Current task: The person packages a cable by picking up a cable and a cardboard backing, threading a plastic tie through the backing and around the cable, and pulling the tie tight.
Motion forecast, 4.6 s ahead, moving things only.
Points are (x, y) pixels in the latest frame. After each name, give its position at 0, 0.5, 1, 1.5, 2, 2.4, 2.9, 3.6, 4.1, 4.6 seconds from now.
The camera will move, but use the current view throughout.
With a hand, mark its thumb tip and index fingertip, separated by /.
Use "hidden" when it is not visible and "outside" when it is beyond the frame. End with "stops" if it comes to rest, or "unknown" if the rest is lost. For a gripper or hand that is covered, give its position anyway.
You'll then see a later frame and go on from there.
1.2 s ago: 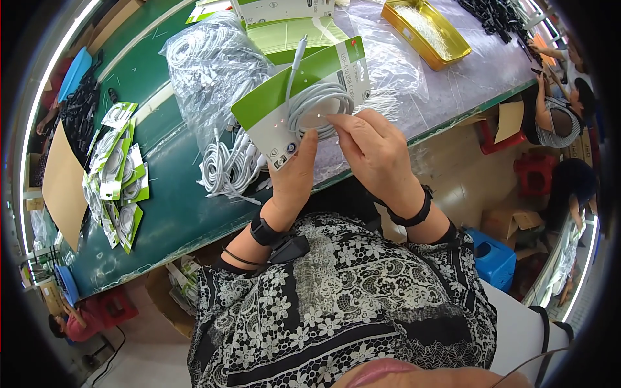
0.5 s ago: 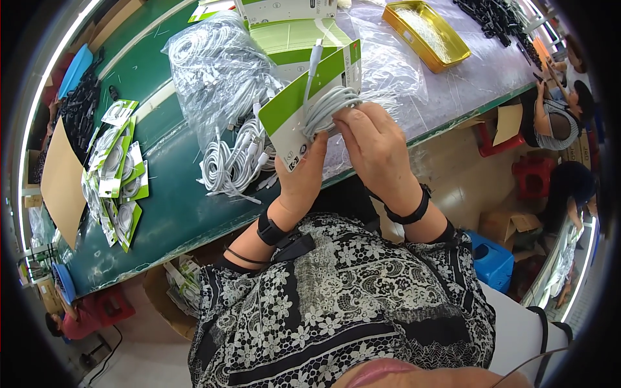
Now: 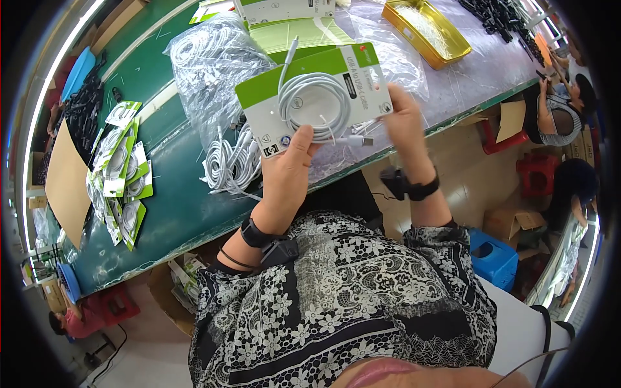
green and white cardboard backing: (313, 99) (323, 104) (321, 106) (328, 115) (325, 116) (322, 119) (311, 120) (314, 125) (305, 128) (308, 130)
coiled white USB cable: (314, 106) (325, 110) (318, 106) (325, 113) (325, 113) (322, 116) (308, 115) (318, 121) (310, 125) (312, 129)
thin white plastic tie: hidden hidden hidden hidden hidden hidden (382, 114) (324, 145) (320, 146) (324, 151)
left hand: (303, 126)/(302, 109) (312, 131)/(310, 112) (307, 126)/(314, 115) (321, 138)/(323, 124) (323, 142)/(323, 128) (321, 144)/(324, 130) (308, 142)/(306, 125) (316, 149)/(312, 130) (317, 154)/(310, 134) (315, 153)/(315, 134)
right hand: (371, 108)/(372, 92) (334, 130)/(330, 112) (357, 130)/(355, 120) (349, 136)/(345, 131) (342, 140)/(342, 135) (342, 143)/(339, 137) (384, 114)/(381, 110) (347, 138)/(342, 133) (333, 150)/(331, 142) (335, 153)/(333, 145)

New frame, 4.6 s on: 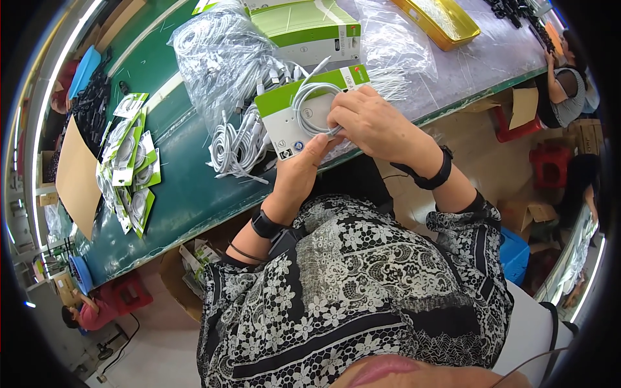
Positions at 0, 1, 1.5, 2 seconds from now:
thin white plastic tie: (332, 131) (338, 120) hidden hidden
left hand: (321, 132)/(322, 114) (324, 128)/(324, 113) (313, 124)/(311, 108) (314, 125)/(312, 110)
right hand: (344, 133)/(341, 124) (340, 135)/(337, 128) (371, 136)/(369, 126) (333, 139)/(327, 125)

